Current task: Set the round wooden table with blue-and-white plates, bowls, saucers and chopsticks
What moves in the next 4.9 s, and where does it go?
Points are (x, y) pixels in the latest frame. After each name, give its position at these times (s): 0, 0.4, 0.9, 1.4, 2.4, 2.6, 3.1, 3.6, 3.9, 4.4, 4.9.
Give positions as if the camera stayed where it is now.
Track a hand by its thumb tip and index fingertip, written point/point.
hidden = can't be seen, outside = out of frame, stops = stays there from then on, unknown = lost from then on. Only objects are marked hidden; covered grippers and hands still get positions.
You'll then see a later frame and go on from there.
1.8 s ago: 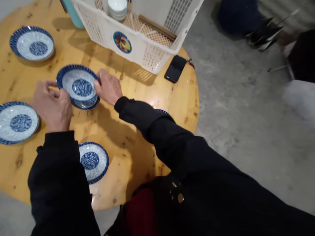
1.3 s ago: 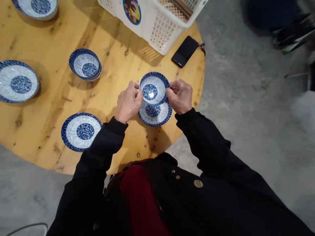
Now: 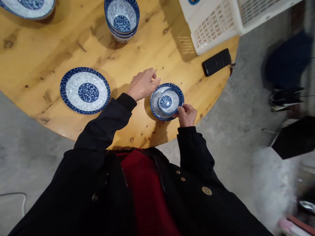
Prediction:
blue-and-white bowl: (170, 100) (168, 100) (168, 100) (164, 104) stops
blue-and-white bowl: (122, 15) (122, 15) (122, 15) (122, 15) outside (125, 7) (131, 119) (123, 148) (129, 165) (130, 175) (64, 178)
left hand: (158, 80)/(156, 81) (151, 78)/(150, 80) (146, 72)/(144, 75) (97, 24)/(98, 26) outside (102, 7)/outside (118, 112)/(122, 106) (112, 147)/(115, 143) (118, 168)/(121, 162) (117, 182)/(121, 173) (40, 189)/(53, 177)
right hand: (178, 107)/(177, 107) (177, 108)/(178, 108) (177, 109)/(176, 110) (170, 59)/(168, 61) (132, 11)/(132, 16) (138, 16)/(138, 20) (138, 121)/(137, 125) (130, 150)/(132, 153) (137, 167)/(135, 167) (138, 178)/(135, 174) (74, 182)/(74, 185)

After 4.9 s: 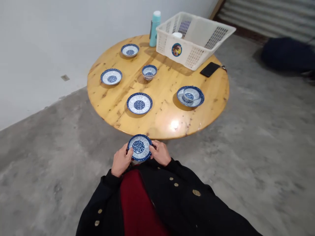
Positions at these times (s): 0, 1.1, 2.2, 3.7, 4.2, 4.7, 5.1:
blue-and-white bowl: (140, 147) (136, 112) (139, 102) (136, 104) stops
blue-and-white bowl: (150, 71) (150, 71) (150, 71) (150, 71) (147, 71) (136, 66) (112, 90)
left hand: (131, 149)/(133, 147) (127, 109)/(130, 107) (134, 97)/(136, 99) (138, 69)/(140, 69) (139, 69)/(141, 67) (126, 64)/(130, 60) (106, 89)/(108, 92)
right hand: (149, 147)/(149, 151) (142, 114)/(141, 116) (143, 106)/(145, 108) (150, 76)/(153, 77) (150, 75)/(151, 77) (141, 71)/(140, 73) (116, 89)/(117, 93)

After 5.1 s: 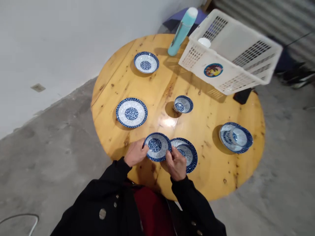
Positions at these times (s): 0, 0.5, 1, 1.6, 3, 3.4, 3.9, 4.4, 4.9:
blue-and-white bowl: (157, 147) (152, 168) (149, 178) (98, 155) (136, 110) (135, 111) stops
left hand: (147, 145)/(149, 147) (143, 163)/(145, 166) (139, 177)/(139, 181) (85, 153)/(86, 157) (129, 102)/(128, 105) (129, 102)/(130, 105) stops
right hand: (169, 151)/(165, 151) (164, 173)/(159, 168) (161, 183)/(156, 183) (106, 161)/(105, 164) (138, 119)/(136, 120) (134, 119)/(133, 120) stops

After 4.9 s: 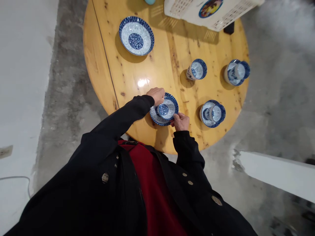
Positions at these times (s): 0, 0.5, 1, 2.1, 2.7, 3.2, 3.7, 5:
blue-and-white bowl: (167, 108) (167, 102) stops
blue-and-white bowl: (197, 69) (197, 69) (197, 69) (187, 69) (137, 48) (139, 31) (136, 35) (134, 35)
left hand: (161, 101)/(161, 101) (148, 99)/(148, 102) (143, 108)/(145, 110) (136, 99)/(136, 101) (129, 36)/(128, 46) (130, 18)/(130, 28) (128, 23)/(129, 29) (129, 20)/(131, 25)
right hand: (174, 115)/(173, 117) (179, 116)/(174, 117) (182, 111)/(179, 110) (186, 76)/(186, 75) (141, 57)/(140, 60) (144, 42)/(143, 43) (141, 46)/(141, 46) (141, 43)/(141, 44)

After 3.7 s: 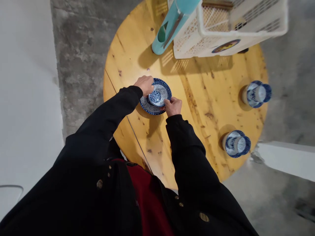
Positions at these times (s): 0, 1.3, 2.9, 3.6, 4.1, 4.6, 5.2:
blue-and-white bowl: (158, 94) (157, 96) (166, 88) stops
left hand: (151, 88)/(150, 89) (152, 86)/(153, 87) (176, 186)/(174, 184) (210, 235)/(207, 232) (251, 221)/(245, 217) (271, 203)/(264, 201) outside/(308, 179)
right hand: (164, 101)/(164, 102) (166, 102)/(166, 104) (174, 195)/(167, 185) outside/(196, 224) unknown

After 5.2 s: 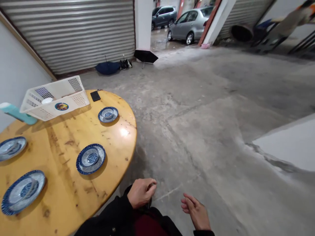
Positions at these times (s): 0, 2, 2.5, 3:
left hand: (155, 187)/(158, 188) (140, 83)/(141, 84) (126, 81)/(127, 82) (109, 80)/(110, 81)

